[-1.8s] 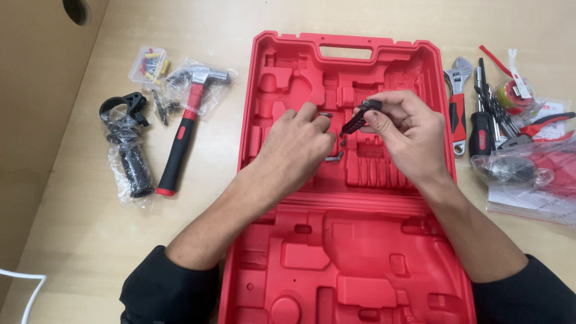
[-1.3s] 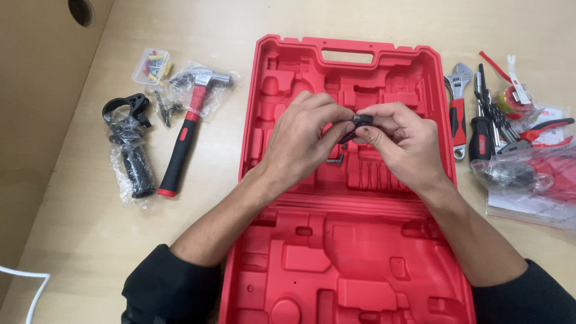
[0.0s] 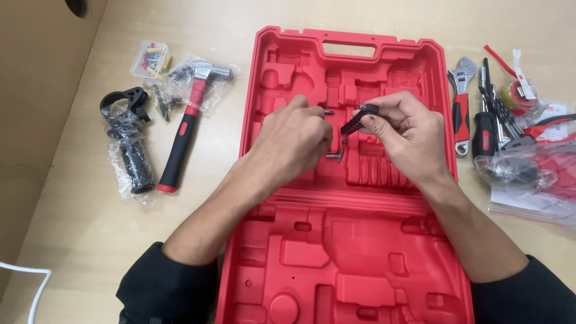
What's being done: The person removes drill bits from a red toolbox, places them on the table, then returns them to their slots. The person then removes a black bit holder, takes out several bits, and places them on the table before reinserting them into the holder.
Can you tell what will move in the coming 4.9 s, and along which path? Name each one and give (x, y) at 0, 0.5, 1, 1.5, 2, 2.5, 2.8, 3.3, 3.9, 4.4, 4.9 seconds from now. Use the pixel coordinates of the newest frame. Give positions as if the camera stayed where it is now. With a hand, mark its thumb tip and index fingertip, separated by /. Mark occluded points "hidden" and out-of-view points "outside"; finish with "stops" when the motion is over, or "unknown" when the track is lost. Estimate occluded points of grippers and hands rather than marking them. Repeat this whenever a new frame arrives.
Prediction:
black bit holder: (357, 119) (355, 120) (355, 122) (351, 131) (360, 123) (352, 132) (354, 133) (355, 133) (362, 124) (359, 127) (354, 141)
left hand: (320, 139)/(318, 141) (308, 145)/(311, 145) (317, 130)/(311, 134) (350, 124)/(352, 111) (342, 125)/(342, 115) (344, 129)/(340, 121) (343, 127)/(344, 123) (351, 123)/(352, 110) (349, 122)/(356, 105) (346, 126)/(349, 117) (343, 130)/(339, 128)
right hand: (368, 117)/(371, 104) (365, 119)/(367, 106) (366, 120)/(366, 107) (361, 126)/(358, 111) (358, 127)/(361, 112) (358, 132)/(359, 115) (361, 128)/(363, 114) (364, 125)/(365, 110) (365, 124)/(365, 106) (364, 125)/(364, 110) (357, 132)/(355, 117)

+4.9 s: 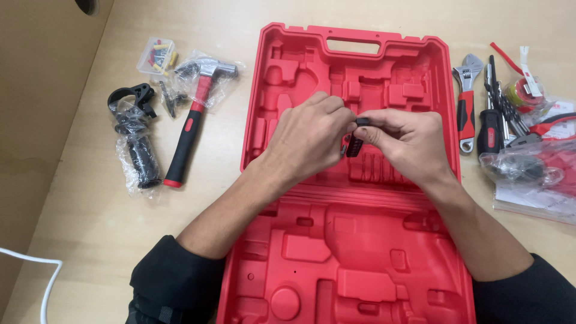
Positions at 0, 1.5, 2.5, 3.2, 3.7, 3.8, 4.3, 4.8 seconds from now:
black bit holder: (357, 138) (366, 127) (367, 120) (363, 123) (362, 125) (364, 125) (365, 119) (360, 130)
right hand: (360, 129)/(358, 114) (367, 131)/(363, 115) (367, 123)/(368, 101) (364, 128)/(364, 105) (366, 128)/(365, 112) (366, 128)/(365, 112) (369, 125)/(367, 104) (368, 127)/(367, 107)

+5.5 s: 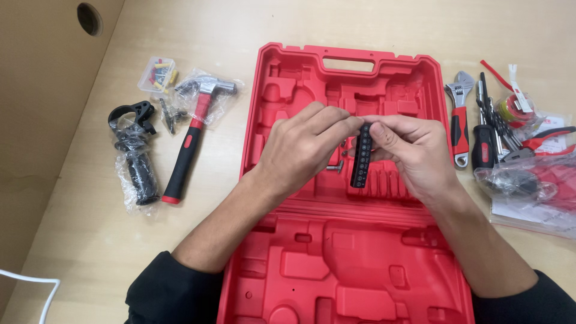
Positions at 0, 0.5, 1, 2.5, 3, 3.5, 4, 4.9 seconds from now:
black bit holder: (362, 156) (386, 124) (398, 109) (369, 110) (366, 119) (368, 118) (364, 121) (344, 121)
left hand: (342, 126)/(359, 116) (337, 130)/(344, 121) (343, 138)/(373, 115) (354, 144)/(346, 138) (342, 145)/(348, 145) (358, 151)/(351, 146) (356, 161)/(354, 148) (345, 132)/(361, 116)
right hand: (376, 128)/(361, 117) (369, 131)/(362, 114) (379, 128)/(369, 114) (372, 128)/(359, 143) (370, 132)/(360, 147) (374, 135)/(359, 153) (370, 136)/(357, 150) (355, 148)/(348, 154)

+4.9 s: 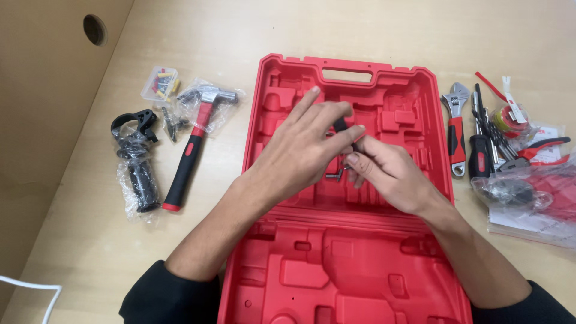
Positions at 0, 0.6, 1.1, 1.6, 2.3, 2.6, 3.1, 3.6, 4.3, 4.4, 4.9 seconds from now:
black bit holder: (344, 131) (358, 142) (357, 144) (363, 143) (362, 149) (362, 149) (352, 151) (366, 159) (335, 118) (333, 131) (364, 151)
silver screwdriver bit: hidden (370, 133) (367, 137) (371, 143) (376, 151) hidden hidden hidden (349, 126) (357, 135) (378, 143)
left hand: (345, 142)/(360, 126) (359, 151)/(346, 144) (364, 147)/(351, 147) (359, 143)/(357, 146) (364, 156)/(369, 147) (366, 156)/(369, 147) (370, 158)/(375, 144) (373, 163)/(380, 160) (340, 119)/(350, 113) (354, 133)/(356, 120) (377, 160)/(367, 142)
right hand: (354, 157)/(348, 162) (376, 142)/(367, 141) (374, 150)/(378, 142) (386, 149)/(368, 164) (392, 159)/(372, 174) (389, 156)/(373, 172) (394, 156)/(376, 178) (396, 168)/(388, 191) (394, 169)/(394, 197) (388, 169)/(390, 198) (394, 150)/(380, 162)

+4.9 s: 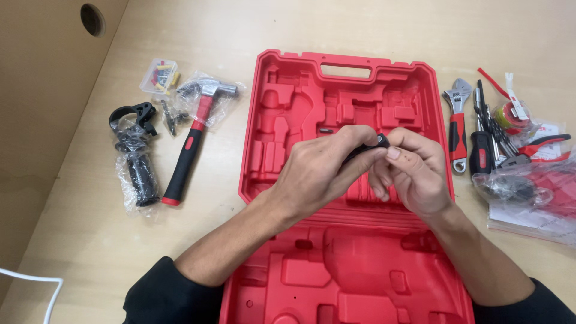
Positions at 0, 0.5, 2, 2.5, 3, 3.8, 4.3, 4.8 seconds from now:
black bit holder: (365, 148) (364, 159) (370, 153) (370, 152) (369, 153) (372, 154) (355, 134) (362, 137)
left hand: (379, 157)/(369, 138) (380, 166)/(378, 144) (374, 161)/(372, 147) (371, 159)/(370, 138) (374, 161)/(370, 145) (368, 153)/(373, 141) (363, 135)/(363, 123) (365, 139)/(370, 135)
right hand: (396, 147)/(381, 159) (394, 148)/(385, 140) (386, 151)/(380, 142) (382, 150)/(381, 137) (382, 152)/(380, 139) (380, 151)/(378, 139) (398, 143)/(378, 139) (374, 145)/(371, 152)

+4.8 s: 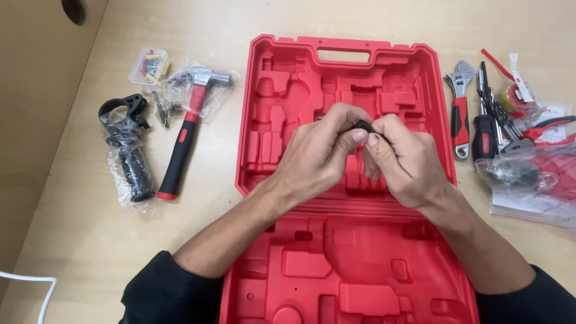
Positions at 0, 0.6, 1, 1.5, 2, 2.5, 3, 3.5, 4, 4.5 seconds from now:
black bit holder: (359, 127) (364, 126) (363, 135) (360, 139) (363, 130) (364, 132) (294, 101) (316, 124) (327, 131) (349, 144)
silver screwdriver bit: hidden (378, 134) hidden hidden hidden hidden (299, 68) (325, 98) (336, 105) (350, 113)
silver screwdriver bit: hidden hidden hidden hidden hidden hidden (346, 147) (346, 147) (344, 153) (374, 123)
left hand: (363, 129)/(368, 125) (363, 128)/(365, 112) (367, 140)/(368, 130) (367, 133)/(367, 125) (364, 134)/(373, 120) (367, 131)/(370, 126) (306, 60)/(315, 59) (318, 95)/(322, 96) (326, 107)/(335, 102) (337, 119)/(351, 110)
right hand: (372, 135)/(369, 142) (406, 125)/(376, 154) (388, 131)/(378, 158) (388, 129)/(382, 156) (384, 129)/(370, 146) (389, 132)/(387, 155) (401, 126)/(412, 152) (363, 158)/(371, 146) (347, 155)/(353, 147) (389, 119)/(388, 109)

